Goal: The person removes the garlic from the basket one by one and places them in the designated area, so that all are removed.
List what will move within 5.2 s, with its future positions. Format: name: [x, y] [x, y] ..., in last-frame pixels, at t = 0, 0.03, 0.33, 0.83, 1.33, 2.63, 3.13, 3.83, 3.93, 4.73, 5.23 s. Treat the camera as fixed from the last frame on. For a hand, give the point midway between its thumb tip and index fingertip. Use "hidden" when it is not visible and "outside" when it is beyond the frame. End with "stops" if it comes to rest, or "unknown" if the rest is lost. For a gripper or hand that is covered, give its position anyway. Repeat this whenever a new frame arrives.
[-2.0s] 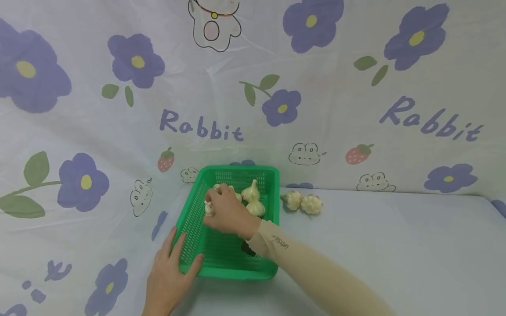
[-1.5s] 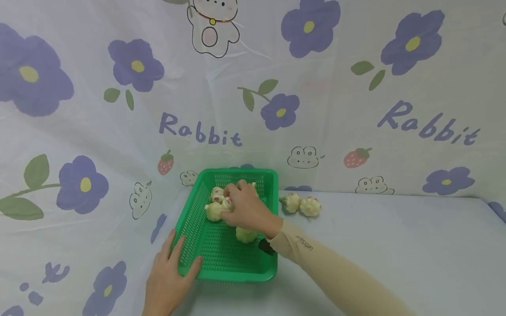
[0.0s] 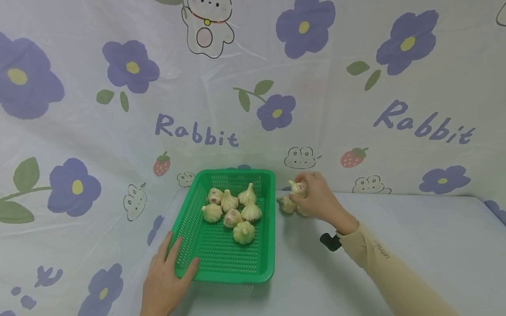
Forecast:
white garlic bulb: [300, 188] [301, 188] [313, 188] [327, 189] [328, 198] [327, 205] stops
right hand: [294, 187] [296, 187] [307, 187] [320, 188] [322, 194] [321, 197] [324, 194] [318, 189] [315, 189] [291, 195] [262, 203]

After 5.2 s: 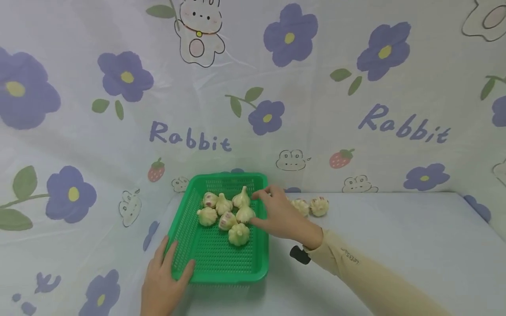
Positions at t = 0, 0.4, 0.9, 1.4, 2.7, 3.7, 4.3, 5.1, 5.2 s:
white garlic bulb: [239, 234] [239, 234] hidden hidden hidden hidden [230, 219] [250, 212] [252, 212]
right hand: [255, 204] [234, 203] [228, 205] [229, 219] [236, 223] [231, 223] [235, 218] [249, 209] [252, 208]

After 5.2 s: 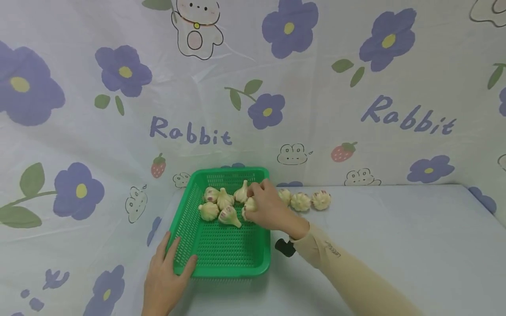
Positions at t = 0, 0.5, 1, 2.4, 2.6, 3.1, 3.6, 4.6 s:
white garlic bulb: [252, 205] [270, 204] [279, 208] [278, 218] stops
right hand: [253, 202] [269, 201] [276, 204] [276, 213] [277, 211] [276, 211] [275, 209] [284, 198]

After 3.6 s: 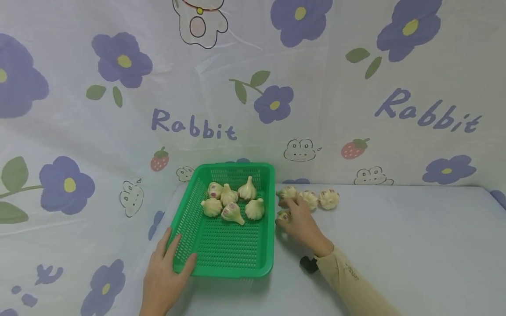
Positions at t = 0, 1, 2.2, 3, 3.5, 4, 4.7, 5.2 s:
right hand: [280, 207] [289, 196] [286, 193] [261, 198] [244, 203] [230, 199] [225, 200] [226, 201]

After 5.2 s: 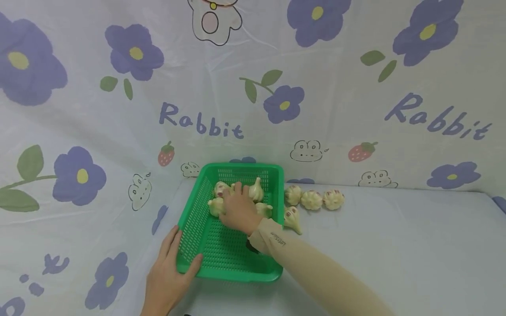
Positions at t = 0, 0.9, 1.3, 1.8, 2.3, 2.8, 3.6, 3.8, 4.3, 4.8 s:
purple-tinged garlic bulb: hidden hidden hidden hidden hidden hidden [225, 202] [229, 199] [242, 201] [263, 199]
right hand: [231, 200] [235, 205] [237, 209] [237, 208] [236, 210] [232, 206] [228, 196] [234, 196] [247, 197] [264, 196]

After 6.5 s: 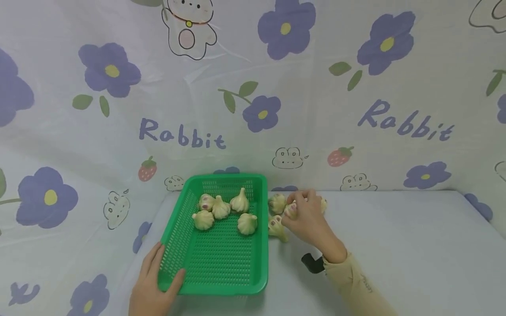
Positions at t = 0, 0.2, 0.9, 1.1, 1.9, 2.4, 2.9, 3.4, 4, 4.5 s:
purple-tinged garlic bulb: [293, 211] [292, 211] [292, 219] [293, 222] [295, 224] [295, 225] [296, 225] [298, 226] hidden hidden
right hand: [289, 207] [289, 208] [289, 214] [290, 216] [291, 219] [291, 218] [294, 214] [295, 208] [287, 204] [268, 212]

